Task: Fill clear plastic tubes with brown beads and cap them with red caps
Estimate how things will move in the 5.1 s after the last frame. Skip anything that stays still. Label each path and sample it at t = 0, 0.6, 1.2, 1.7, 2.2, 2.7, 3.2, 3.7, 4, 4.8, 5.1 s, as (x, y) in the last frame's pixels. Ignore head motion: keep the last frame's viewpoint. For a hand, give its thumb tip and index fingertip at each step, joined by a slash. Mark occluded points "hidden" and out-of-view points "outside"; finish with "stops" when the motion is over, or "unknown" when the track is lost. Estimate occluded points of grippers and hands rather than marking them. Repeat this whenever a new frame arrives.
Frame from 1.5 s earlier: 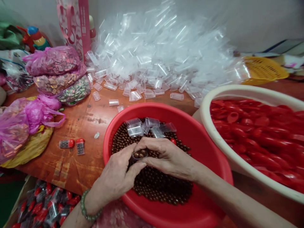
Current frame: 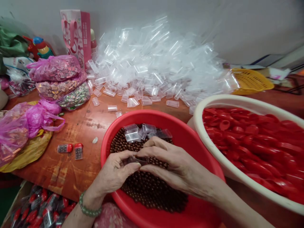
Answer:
clear plastic tube: (134, 161) (131, 162) (137, 162) (137, 170) (127, 165) (130, 176) (128, 172) (134, 172) (130, 173) (134, 176) (133, 177)
red plastic cap: (170, 147) (170, 147) (162, 152) (156, 156) (150, 158) (152, 180) (148, 178) (151, 161) (129, 168) (131, 171) (132, 171)
left hand: (144, 164)/(148, 156) (140, 166)/(142, 161) (143, 168)/(147, 164) (153, 177)/(146, 172) (144, 168)/(138, 160) (155, 186)/(146, 181) (150, 182)/(147, 178) (156, 178)/(147, 180) (154, 181)/(144, 186) (158, 194)/(143, 192) (164, 208)/(145, 194)
right hand: (145, 163)/(138, 159) (166, 145)/(169, 145) (171, 158)/(168, 151) (153, 155)/(154, 141) (155, 162)/(153, 152) (163, 186)/(151, 179) (156, 185)/(142, 169) (154, 165)/(152, 157) (136, 170)/(125, 169) (136, 171)/(129, 170) (138, 174)/(132, 174)

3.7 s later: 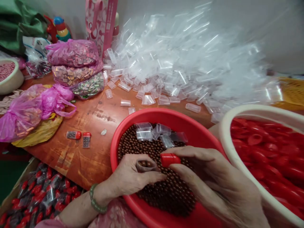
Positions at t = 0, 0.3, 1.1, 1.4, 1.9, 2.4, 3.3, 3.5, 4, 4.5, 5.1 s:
clear plastic tube: (147, 167) (144, 168) (148, 172) (148, 172) (151, 173) (150, 173) (144, 175) (146, 174) (98, 147) (95, 127) (95, 127)
red plastic cap: (170, 160) (147, 162) (149, 166) (149, 166) (157, 167) (154, 165) (150, 163) (150, 162) (100, 142) (95, 121) (95, 121)
left hand: (172, 177)/(159, 177) (169, 180)/(156, 182) (172, 192)/(152, 188) (179, 207)/(156, 190) (182, 207)/(150, 188) (181, 210)/(156, 193) (140, 142)/(152, 183) (141, 149)/(152, 177) (101, 135)/(109, 149) (110, 148)/(105, 130) (117, 153)/(121, 136)
right hand: (173, 164)/(172, 155) (152, 166)/(142, 162) (151, 166)/(144, 164) (153, 170)/(147, 169) (155, 164)/(152, 161) unknown

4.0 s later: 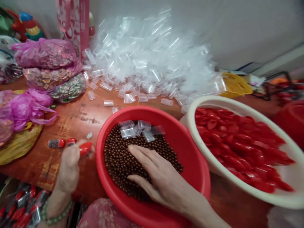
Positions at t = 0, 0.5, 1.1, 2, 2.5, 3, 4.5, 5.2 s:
clear plastic tube: (83, 154) (79, 133) stops
red plastic cap: (85, 148) (79, 126) stops
clear plastic tube: hidden hidden hidden (134, 144) (134, 144) (124, 152) (127, 168) (147, 181)
left hand: (83, 142)/(94, 155) (95, 153)/(89, 135) (104, 156)/(106, 138) (104, 154)/(105, 137) (107, 155)/(110, 140) (107, 156)/(110, 142) (114, 164)/(115, 146) (146, 174)/(145, 159)
right hand: (132, 174)/(126, 153) (107, 156)/(105, 145) (144, 164)/(139, 162) (144, 174)/(140, 170) (139, 153)/(140, 150) (127, 159)/(123, 153) (130, 170)/(120, 163) (143, 174)/(139, 174)

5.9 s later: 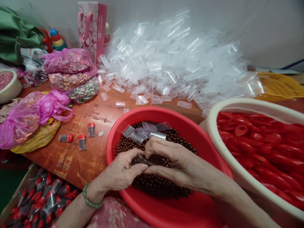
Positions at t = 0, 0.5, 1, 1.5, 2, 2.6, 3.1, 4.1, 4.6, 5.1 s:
clear plastic tube: (141, 160) (145, 166) (151, 150) (159, 152) (161, 152) (158, 153) (145, 155) (133, 150) (132, 148) (129, 145)
bunch of empty clear tubes: (145, 131) (145, 131) (145, 131) (145, 131) (145, 131) (145, 131) (145, 131) (145, 131) (137, 132) (119, 145)
left hand: (147, 167)/(150, 163) (151, 173)/(153, 169) (144, 161)/(147, 160) (144, 157)/(142, 154) (144, 156)/(144, 154) (148, 157)/(146, 155) (141, 155)/(141, 154) (137, 165)/(144, 160) (137, 165)/(143, 160) (135, 165)/(140, 159)
right hand: (145, 166)/(149, 164) (160, 163)/(166, 162) (190, 137)/(187, 140) (228, 148)/(241, 127) (237, 149)/(225, 136) (251, 140)/(246, 130) unknown

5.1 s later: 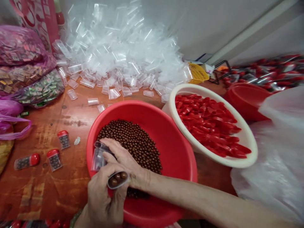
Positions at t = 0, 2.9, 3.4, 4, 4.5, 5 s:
clear plastic tube: (118, 181) (109, 166) (111, 168) (111, 169) (106, 169) (110, 169)
handful of red caps: hidden (221, 117) (187, 123) (154, 152) (148, 140) (148, 140)
bunch of empty clear tubes: (101, 156) (114, 155) stops
left hand: (123, 180)/(128, 173) (120, 164)/(114, 159) (122, 166)/(118, 162) (120, 168)/(119, 165) (118, 167)/(113, 162) (122, 166)/(118, 164)
right hand: (104, 154)/(98, 144) (229, 119)/(224, 114) (192, 126)/(186, 118) (136, 137)/(129, 135) (164, 138)/(159, 137) (173, 113)/(169, 102)

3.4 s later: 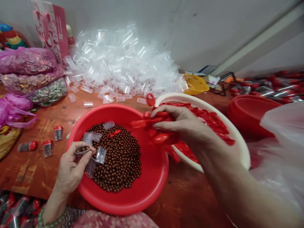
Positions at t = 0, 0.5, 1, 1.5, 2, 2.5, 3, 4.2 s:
clear plastic tube: (83, 151) (83, 153) (79, 152) (81, 151) (83, 152) (83, 152) (83, 153) (74, 150)
handful of red caps: (157, 125) (135, 153) (129, 140) (129, 140) (129, 140) (129, 140) hidden hidden
handful of red caps: hidden hidden hidden hidden (173, 114) (135, 127) (111, 136) (105, 139)
left hand: (90, 151)/(90, 149) (89, 152)/(90, 151) (88, 152)/(87, 149) (89, 150)/(89, 150) (89, 152)/(91, 150) (90, 152)/(92, 151) (90, 155)/(91, 152) (77, 154)/(84, 149)
right hand: (151, 126)/(150, 119) (118, 136)/(113, 135) (136, 137)/(134, 136) (158, 119)/(156, 109) (167, 118)/(169, 117) (147, 127)/(145, 126) (114, 124)/(115, 125) (107, 126)/(103, 123)

